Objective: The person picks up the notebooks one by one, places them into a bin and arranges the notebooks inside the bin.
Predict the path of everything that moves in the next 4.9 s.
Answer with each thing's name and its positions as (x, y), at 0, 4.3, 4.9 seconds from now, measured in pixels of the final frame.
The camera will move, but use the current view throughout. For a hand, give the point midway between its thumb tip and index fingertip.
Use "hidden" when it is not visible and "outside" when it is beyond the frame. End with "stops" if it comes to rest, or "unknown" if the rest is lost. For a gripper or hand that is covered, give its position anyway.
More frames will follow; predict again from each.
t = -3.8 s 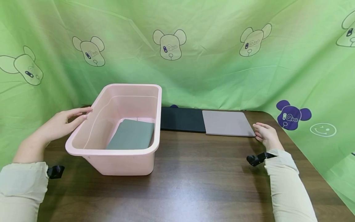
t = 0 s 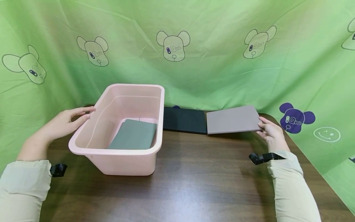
gray notebook: (233, 120) (231, 102) (230, 99)
right hand: (266, 121) (271, 99) (271, 96)

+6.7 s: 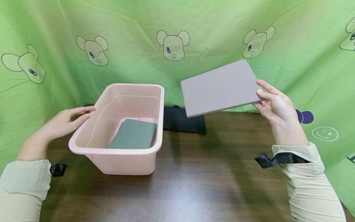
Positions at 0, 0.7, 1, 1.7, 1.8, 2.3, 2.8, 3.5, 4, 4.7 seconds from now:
gray notebook: (220, 89) (212, 87) (210, 87) (201, 86) (200, 85) (193, 85) (188, 86) (179, 88) (173, 90) (166, 94)
right hand: (267, 85) (259, 82) (256, 82) (247, 78) (246, 78) (239, 76) (232, 75) (220, 73) (213, 73) (204, 74)

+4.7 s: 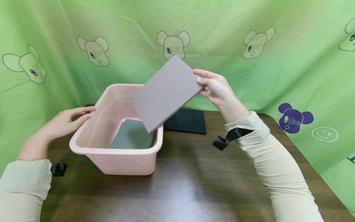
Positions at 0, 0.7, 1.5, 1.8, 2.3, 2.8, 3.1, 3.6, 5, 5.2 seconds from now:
gray notebook: (166, 94) (158, 98) (150, 101) (148, 102) (143, 105) (137, 109) (135, 111) (132, 113) (131, 120) (129, 121)
right hand: (204, 74) (194, 76) (183, 77) (180, 77) (171, 77) (164, 80) (160, 82) (155, 84) (148, 93) (147, 94)

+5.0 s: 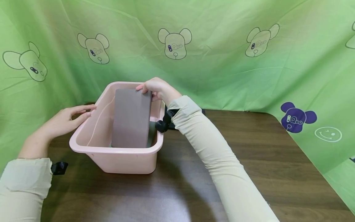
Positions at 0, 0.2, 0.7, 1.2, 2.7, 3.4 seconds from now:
gray notebook: (131, 119) (129, 120) (128, 122) (128, 123) (128, 125) (133, 133)
right hand: (149, 91) (148, 93) (146, 97) (146, 101) (145, 102) (144, 92)

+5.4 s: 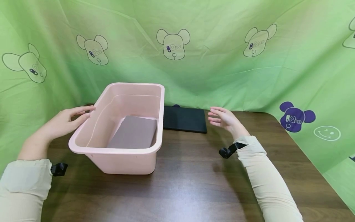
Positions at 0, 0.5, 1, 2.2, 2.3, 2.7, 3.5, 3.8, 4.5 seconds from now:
black notebook: (184, 119) (184, 119) (184, 119) (184, 119) (184, 119) (184, 118) (185, 116) (187, 116) (190, 111)
right hand: (219, 108) (218, 116) (215, 118) (212, 120) (212, 120) (213, 120) (215, 117) (217, 116) (220, 112)

